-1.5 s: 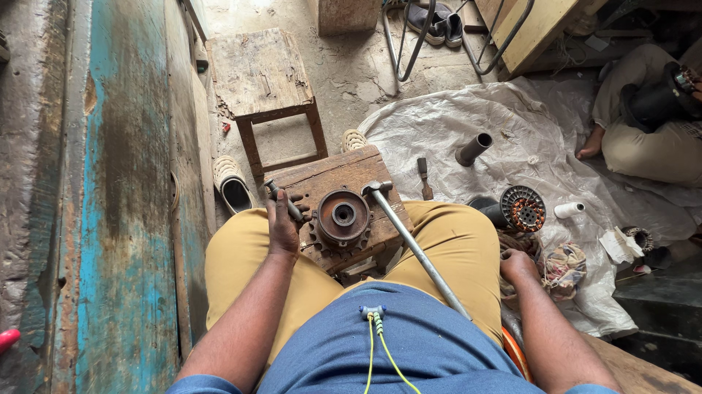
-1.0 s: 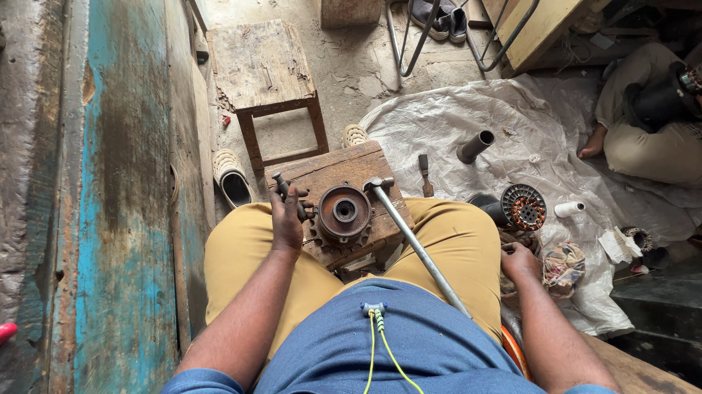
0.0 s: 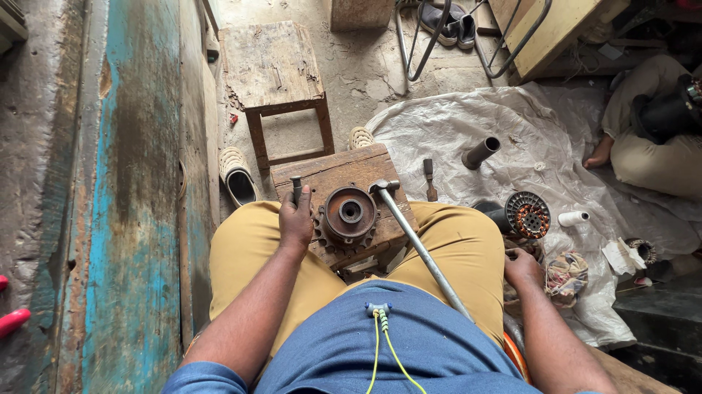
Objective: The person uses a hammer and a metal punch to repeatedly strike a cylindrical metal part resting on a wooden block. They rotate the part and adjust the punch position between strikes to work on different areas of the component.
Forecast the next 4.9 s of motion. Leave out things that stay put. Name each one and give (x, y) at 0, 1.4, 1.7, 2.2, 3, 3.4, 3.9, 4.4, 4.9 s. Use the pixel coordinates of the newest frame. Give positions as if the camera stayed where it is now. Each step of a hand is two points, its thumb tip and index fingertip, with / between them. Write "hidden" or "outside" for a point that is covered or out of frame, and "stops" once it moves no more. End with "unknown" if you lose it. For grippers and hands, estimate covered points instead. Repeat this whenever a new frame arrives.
claw hammer with metal handle: (416, 242) (416, 242) (416, 232) (413, 229) (405, 223) (407, 222) (457, 219) (430, 223) (424, 220)
metal punch: (297, 194) (295, 186) (310, 191) (332, 200) (355, 205) (349, 204) stops
left hand: (307, 188)/(309, 197) (292, 188)/(292, 176) (315, 195)/(309, 184) (341, 208)/(331, 193) (354, 216)/(357, 196) stops
right hand: (498, 250)/(506, 251) (411, 224)/(408, 216) (402, 228)/(401, 218) (401, 233)/(402, 224) (400, 233)/(403, 218) (403, 235)/(398, 226) (444, 258)/(435, 230) (424, 256)/(423, 228) (418, 247)/(420, 218)

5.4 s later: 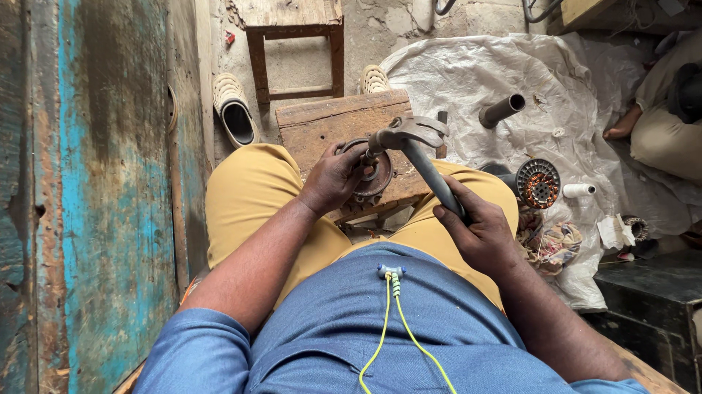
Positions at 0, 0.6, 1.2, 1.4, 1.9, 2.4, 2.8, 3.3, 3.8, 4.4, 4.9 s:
claw hammer with metal handle: (435, 182) (433, 183) (434, 186) (437, 186) (433, 187) (424, 186) (424, 194) (436, 208) (448, 200) (443, 180) (430, 163)
left hand: (369, 171)/(373, 146) (372, 173)/(373, 150) (371, 176)/(376, 149) (371, 176)/(376, 149) (371, 176)/(378, 151) (372, 171)/(374, 154) (372, 171)/(376, 154) (374, 174)/(381, 160) (376, 175)/(385, 150) (375, 170)/(380, 145) (375, 169)/(376, 150)
right hand: (436, 212)/(441, 178) (436, 211)/(439, 176) (440, 216)/(444, 180) (442, 215)/(447, 180) (438, 215)/(441, 177) (435, 215)/(434, 177) (436, 220)/(433, 183) (444, 229)/(446, 199) (451, 227)/(458, 196) (449, 217)/(455, 181) (445, 201)/(449, 164)

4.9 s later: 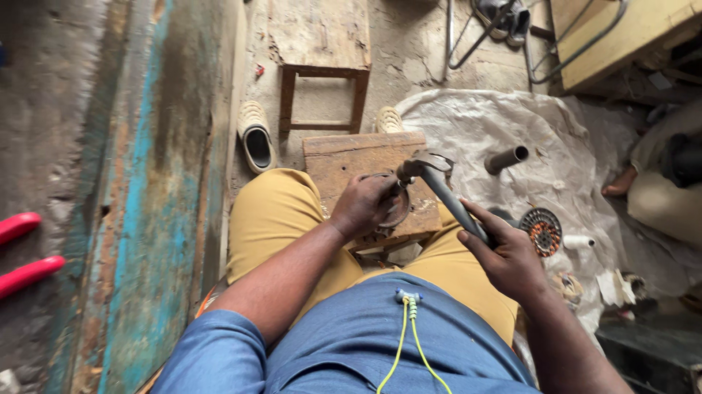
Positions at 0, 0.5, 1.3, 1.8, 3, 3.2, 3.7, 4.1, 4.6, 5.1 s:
claw hammer with metal handle: (451, 201) (449, 196) (449, 206) (447, 215) (454, 243) (461, 243) (468, 232) (460, 225) (456, 226) (455, 228)
right hand: (463, 238)/(468, 204) (463, 232)/(468, 196) (460, 240)/(463, 202) (460, 248)/(462, 213) (469, 271)/(473, 243) (470, 269)/(477, 240) (474, 262)/(482, 234) (465, 256)/(472, 226) stops

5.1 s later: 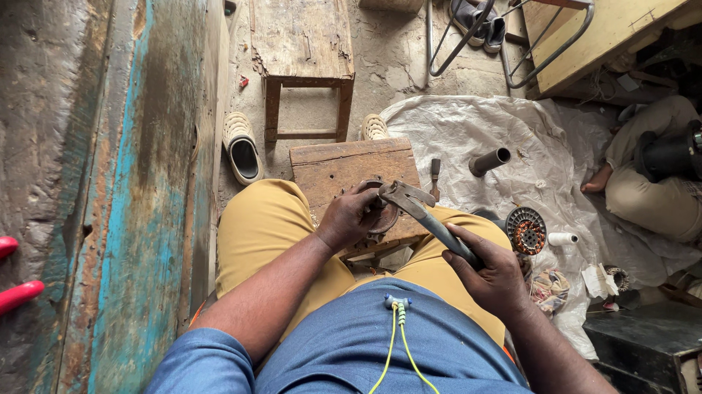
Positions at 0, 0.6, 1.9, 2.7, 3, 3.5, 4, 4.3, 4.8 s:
claw hammer with metal handle: (439, 230) (438, 240) (468, 238) (466, 221) (463, 211) (459, 193) (452, 186) (446, 183) (438, 185)
metal punch: (376, 202) (381, 208) (402, 207) (401, 193) (397, 188) (391, 185) (386, 180) (381, 180) (378, 182)
left hand: (381, 212)/(385, 192) (385, 213)/(393, 200) (396, 215)/(406, 199) (396, 205)/(400, 188) (394, 201)/(397, 182) (393, 195)/(392, 183) (388, 191)/(386, 177) (385, 191)/(382, 175) (383, 193)/(380, 178)
right hand: (447, 257)/(450, 225) (450, 266)/(454, 238) (470, 272)/(473, 242) (467, 252)/(470, 222) (466, 243)/(468, 212) (464, 226)/(465, 194) (457, 220)/(458, 185) (453, 218)/(454, 183) (446, 216)/(447, 181)

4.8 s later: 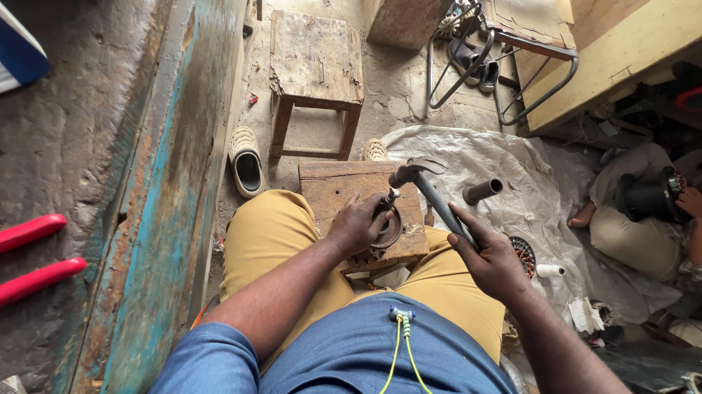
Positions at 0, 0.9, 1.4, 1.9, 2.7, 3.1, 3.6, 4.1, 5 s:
claw hammer with metal handle: (444, 210) (429, 208) (432, 195) (434, 203) (436, 219) (447, 240) (473, 263) (480, 277) (424, 256)
metal punch: (386, 204) (382, 203) (380, 193) (385, 197) (382, 208) (387, 212) (389, 226) stops
left hand: (390, 214)/(388, 200) (382, 215)/(378, 198) (390, 204)/(386, 190) (391, 210)/(389, 193) (389, 219)/(391, 201) (392, 221)/(397, 209) (392, 231)/(396, 220) (386, 238)/(397, 222) (393, 236)/(400, 223)
right hand: (451, 241)/(453, 208) (443, 236)/(443, 203) (450, 230)/(451, 198) (450, 236)/(449, 201) (452, 252)/(452, 218) (458, 270)/(460, 236) (478, 291)/(485, 266) (483, 300)/(494, 277) (422, 289)/(417, 265)

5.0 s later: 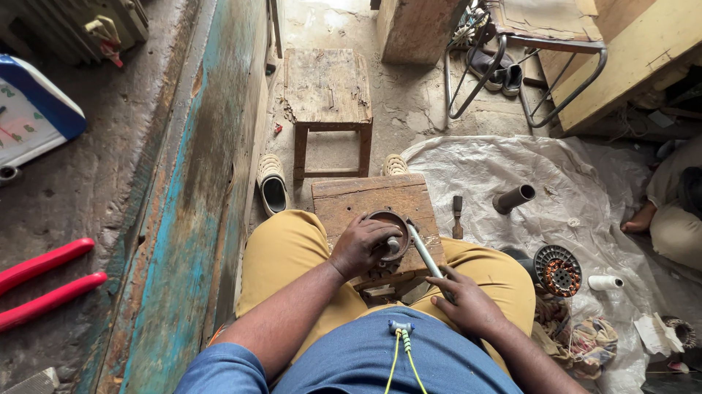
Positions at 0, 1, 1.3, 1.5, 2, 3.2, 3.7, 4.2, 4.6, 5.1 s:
claw hammer with metal handle: (432, 266) (463, 258) (463, 258) (463, 258) (463, 258) (457, 287) (455, 285) (453, 284) (452, 281) (449, 278)
right hand: (433, 301)/(426, 276) (447, 340)/(436, 312) (439, 343)/(411, 318) (446, 344)/(404, 315) (449, 251)/(451, 245) (415, 271)/(409, 256) (414, 266)/(414, 245) (413, 264)/(411, 252) (413, 266)/(412, 257) (416, 268)/(412, 268)

